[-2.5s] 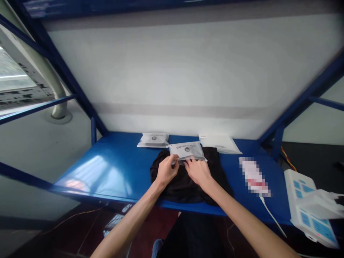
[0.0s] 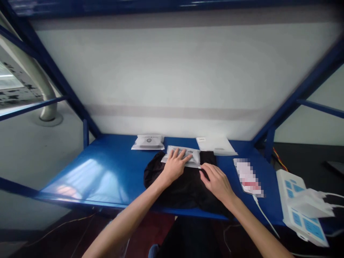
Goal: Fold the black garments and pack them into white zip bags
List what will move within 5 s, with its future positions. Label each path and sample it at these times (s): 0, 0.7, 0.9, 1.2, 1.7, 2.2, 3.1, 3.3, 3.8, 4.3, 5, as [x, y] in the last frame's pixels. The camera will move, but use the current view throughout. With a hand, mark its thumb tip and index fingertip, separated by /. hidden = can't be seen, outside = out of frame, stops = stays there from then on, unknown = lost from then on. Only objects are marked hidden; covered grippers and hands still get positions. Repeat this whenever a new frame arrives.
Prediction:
white zip bag with round logo, black garment inside: [182, 156] [150, 140] [151, 140] stops
left hand: [183, 164]/[193, 155] [158, 149]/[158, 138] [162, 150]/[161, 138] [180, 181]/[181, 163] [179, 181]/[180, 164] [177, 147]/[179, 144] [173, 166]/[177, 164] [171, 170]/[176, 164] [160, 193]/[163, 190] [162, 165]/[162, 168] [153, 168]/[149, 166]
right hand: [203, 172]/[199, 166] [199, 177]/[199, 164] [199, 176]/[199, 164] [194, 180]/[193, 166] unknown

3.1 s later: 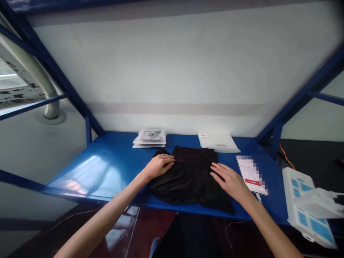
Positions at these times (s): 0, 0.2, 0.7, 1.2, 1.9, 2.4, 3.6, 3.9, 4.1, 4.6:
black garment: [192, 172] [192, 173] [190, 176] [188, 173] [184, 172] [185, 172] [193, 170] [200, 171] [207, 171] [207, 171]
left hand: [173, 163]/[177, 161] [171, 167]/[176, 161] [160, 190]/[163, 187] [162, 162]/[162, 165] [153, 165]/[149, 163] [155, 155]/[154, 154] [175, 165]/[174, 158] [188, 156]/[188, 149] [220, 172]/[217, 160] [219, 185]/[215, 166]
right hand: [214, 174]/[210, 167] [215, 177]/[210, 167] [221, 202]/[213, 195] [218, 171]/[218, 170] [187, 170]/[184, 159] [183, 172]/[179, 160] [214, 176]/[211, 164] [222, 175]/[219, 163] [228, 180]/[225, 169] [229, 183]/[225, 172]

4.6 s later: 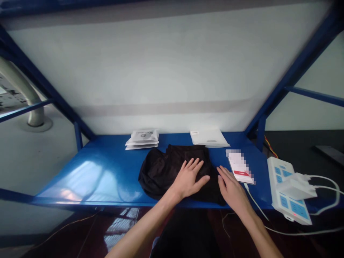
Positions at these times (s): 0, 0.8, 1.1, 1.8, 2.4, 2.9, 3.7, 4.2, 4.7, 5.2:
black garment: [199, 168] [196, 164] [199, 165] [199, 166] [196, 166] [194, 163] [208, 168] [185, 167] [180, 160] [177, 158]
white zip bag with small label: [208, 138] [208, 138] [208, 139] [191, 143] [172, 151] [171, 150] [174, 150] [174, 149] [173, 149] [171, 149]
left hand: [209, 179]/[205, 162] [180, 160]/[181, 156] [198, 146]/[199, 141] [181, 150]/[185, 149] [162, 168]/[167, 165] [167, 165]/[171, 162] [169, 169]/[174, 157] [170, 169]/[177, 157] [169, 169]/[177, 160] [168, 169]/[174, 161]
right hand: [219, 177]/[216, 167] [197, 174]/[192, 163] [197, 174]/[193, 164] [197, 174]/[193, 163] [196, 179]/[192, 164] [199, 173]/[191, 163] [207, 175]/[206, 160] [189, 181]/[178, 167] [182, 162]/[182, 151] [180, 165]/[176, 155]

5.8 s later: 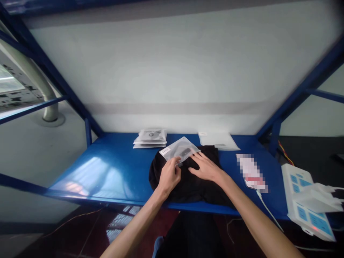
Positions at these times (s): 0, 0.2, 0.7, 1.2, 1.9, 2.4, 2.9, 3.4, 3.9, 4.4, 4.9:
black garment: [185, 157] [185, 156] [184, 153] [186, 154] [187, 153] [187, 154] [187, 154] [194, 155] [192, 156] stops
white zip bag with small label: [180, 150] [180, 151] [180, 151] [183, 151] [184, 151] [185, 152] [185, 152] [193, 155] [191, 156] stops
left hand: [176, 168]/[181, 160] [176, 168]/[182, 160] [176, 166]/[182, 160] [176, 166]/[180, 160] [174, 165]/[178, 160] [175, 165]/[178, 159] [174, 165]/[177, 161] [177, 161]/[179, 162] [176, 161]/[175, 157] [173, 162]/[173, 157] [171, 162]/[171, 157]
right hand: [190, 168]/[187, 153] [191, 165]/[186, 157] [183, 158]/[184, 150] [192, 165]/[188, 156] [189, 167]/[188, 160] [191, 174]/[189, 163] [187, 169]/[190, 160] [195, 174]/[196, 163] [186, 170]/[182, 166] [179, 167]/[178, 168] [213, 169]/[211, 169]

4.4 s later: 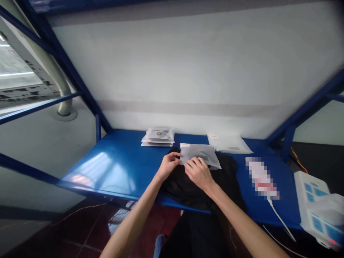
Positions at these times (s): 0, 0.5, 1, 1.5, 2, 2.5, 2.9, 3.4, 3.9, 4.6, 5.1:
black garment: [200, 157] [200, 158] [199, 156] [182, 125] [163, 134] [163, 131] stops
white zip bag with small label: [199, 156] [198, 157] [198, 156] [180, 125] [161, 134] [162, 131] stops
black garment: hidden [205, 181] [205, 181] [205, 181] [205, 181] [205, 181] [205, 181] [212, 175] [214, 174] [215, 176] [210, 176]
left hand: [181, 161]/[181, 156] [179, 161]/[179, 156] [199, 167]/[208, 152] [171, 135]/[182, 122] [168, 142]/[166, 132] [191, 172]/[192, 158] [191, 171]/[191, 157] [196, 148]/[194, 145] [192, 149]/[194, 148] [187, 171]/[192, 165] [172, 182]/[172, 181]
right hand: [187, 167]/[186, 168] [221, 171]/[219, 171] [220, 171]/[215, 169] [220, 169]/[216, 162] [220, 168]/[216, 163] [216, 170]/[212, 161] [215, 170]/[211, 161] [228, 163]/[228, 154] [237, 163]/[236, 161] [238, 185]/[232, 177] [239, 205]/[232, 200]

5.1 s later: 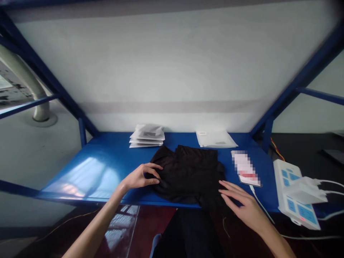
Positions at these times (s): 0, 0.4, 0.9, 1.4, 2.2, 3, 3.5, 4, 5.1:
black garment: [191, 173] [191, 172] [188, 172] [187, 171] [200, 171] [198, 168] [212, 170] [211, 172] [209, 165]
left hand: [160, 182]/[161, 181] [163, 159]/[163, 160] [159, 159]/[154, 155] [157, 157]/[159, 155] [196, 171]/[197, 165] [178, 164]/[178, 158] [219, 168]/[219, 156] [224, 183]/[223, 168] [204, 148]/[206, 143]
right hand: [225, 197]/[218, 192] [221, 173]/[221, 172] [214, 171]/[212, 167] [180, 173]/[176, 162] [217, 174]/[215, 164] [216, 174]/[213, 164] [230, 182]/[227, 172] [231, 191]/[229, 179] [203, 176]/[200, 165]

